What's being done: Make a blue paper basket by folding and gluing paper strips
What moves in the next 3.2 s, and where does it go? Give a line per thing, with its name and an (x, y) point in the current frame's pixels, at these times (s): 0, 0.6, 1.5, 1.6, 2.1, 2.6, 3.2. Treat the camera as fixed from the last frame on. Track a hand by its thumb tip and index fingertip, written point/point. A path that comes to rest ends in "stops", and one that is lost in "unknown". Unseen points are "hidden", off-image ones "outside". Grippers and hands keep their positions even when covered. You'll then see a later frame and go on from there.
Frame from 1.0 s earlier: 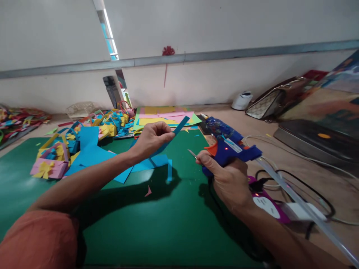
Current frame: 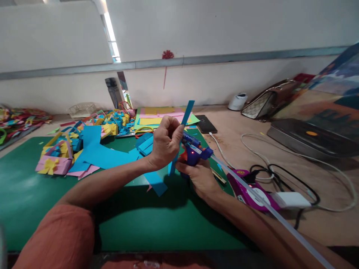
blue hot glue gun: (194, 150) (206, 145) (200, 150) (200, 151) (201, 152) (194, 161) (192, 172)
long narrow blue paper strip: (181, 137) (190, 132) (160, 159) (160, 163) (148, 204) stops
folded blue paper basket: (146, 144) (146, 144) (154, 141) (155, 144) (152, 159) (150, 162) (146, 160)
left hand: (184, 124)/(178, 130) (142, 128)/(141, 126) (147, 136)/(144, 135) (146, 140)/(143, 140) (149, 146)/(149, 146) (150, 152)/(152, 159) (149, 149)/(151, 158)
right hand: (175, 161)/(181, 157) (183, 153)/(188, 152) (182, 159)/(183, 160) (182, 161)/(183, 159) (181, 159)/(185, 157) (178, 166)/(177, 153) (182, 173)/(178, 156)

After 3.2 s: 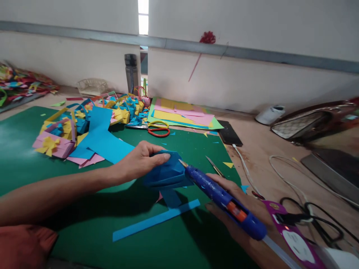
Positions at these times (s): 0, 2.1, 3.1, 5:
blue hot glue gun: (223, 200) hidden (220, 165) (197, 150)
long narrow blue paper strip: (157, 220) (157, 220) (157, 220) (148, 244)
folded blue paper basket: (167, 173) (169, 186) (157, 143) (160, 157)
left hand: (172, 157)/(170, 167) (176, 162)/(165, 173) (152, 122)/(150, 128) (159, 135)/(158, 141)

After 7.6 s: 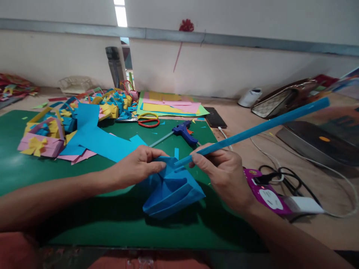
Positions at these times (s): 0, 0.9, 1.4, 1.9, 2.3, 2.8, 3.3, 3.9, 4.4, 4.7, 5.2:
long narrow blue paper strip: (250, 133) (248, 146) (248, 148) (255, 149) (273, 150) (283, 151) (277, 148) (278, 153) (251, 132) (253, 133) (218, 137)
folded blue paper basket: (172, 188) (170, 190) (169, 190) (170, 190) (174, 189) (177, 189) (176, 197) (175, 194) (178, 193) (179, 193) (175, 189)
left hand: (168, 166)/(173, 171) (175, 174)/(172, 175) (173, 171)/(174, 174) (172, 170)/(175, 174) (174, 169)/(179, 174) (185, 171)/(180, 175) (185, 176)/(177, 175) (184, 171)/(179, 171) (186, 171)/(179, 170) (187, 171)/(181, 170) (185, 170)/(182, 169)
right hand: (190, 153)/(192, 162) (187, 157)/(188, 168) (186, 159)/(188, 169) (178, 165)/(178, 173) (183, 165)/(181, 173) (185, 166)/(183, 174) (182, 168)/(183, 174) (186, 163)/(183, 170) (190, 156)/(196, 175) (191, 156)/(195, 174) (183, 162)/(184, 169)

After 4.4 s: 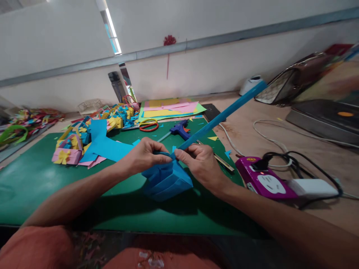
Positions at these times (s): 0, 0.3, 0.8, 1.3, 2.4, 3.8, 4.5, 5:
long narrow blue paper strip: (220, 118) (221, 119) (197, 128) (193, 129) (165, 142) (166, 156) stops
folded blue paper basket: (167, 179) (168, 179) (166, 177) (164, 177) (165, 171) (164, 177) stops
left hand: (173, 160)/(169, 161) (173, 160)/(170, 161) (173, 160)/(171, 160) (171, 159)/(176, 159) (171, 154)/(170, 155) (168, 158)/(170, 162) (167, 159)/(171, 164) (168, 161)/(170, 164)
right hand: (174, 147)/(183, 163) (174, 147)/(181, 162) (170, 153)/(174, 161) (166, 161)/(174, 161) (173, 151)/(173, 154) (173, 158)/(176, 166) stops

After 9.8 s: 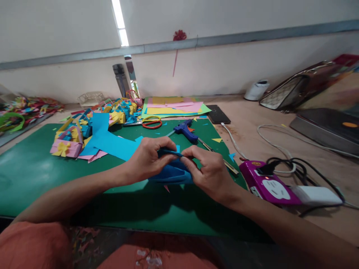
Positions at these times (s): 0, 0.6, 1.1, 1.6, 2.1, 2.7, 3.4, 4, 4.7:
long narrow blue paper strip: (172, 152) (162, 141) (157, 133) hidden hidden hidden hidden (140, 150) (140, 149)
folded blue paper basket: (171, 170) (173, 166) (172, 171) (172, 175) (172, 177) (172, 179) (171, 181) (169, 177) (169, 177)
left hand: (175, 153)/(175, 155) (164, 155)/(166, 156) (162, 160)/(175, 154) (165, 169)/(175, 164) (164, 168)/(174, 165) (165, 170)/(179, 167) (166, 170)/(171, 172) (164, 167)/(166, 170) (163, 167)/(165, 171)
right hand: (182, 156)/(182, 160) (189, 163)/(180, 166) (184, 175)/(176, 173) (183, 177)/(175, 174) (186, 174)/(176, 175) (185, 171)/(176, 173) (180, 173)/(174, 178) (174, 172)/(175, 178) (171, 173)/(174, 179)

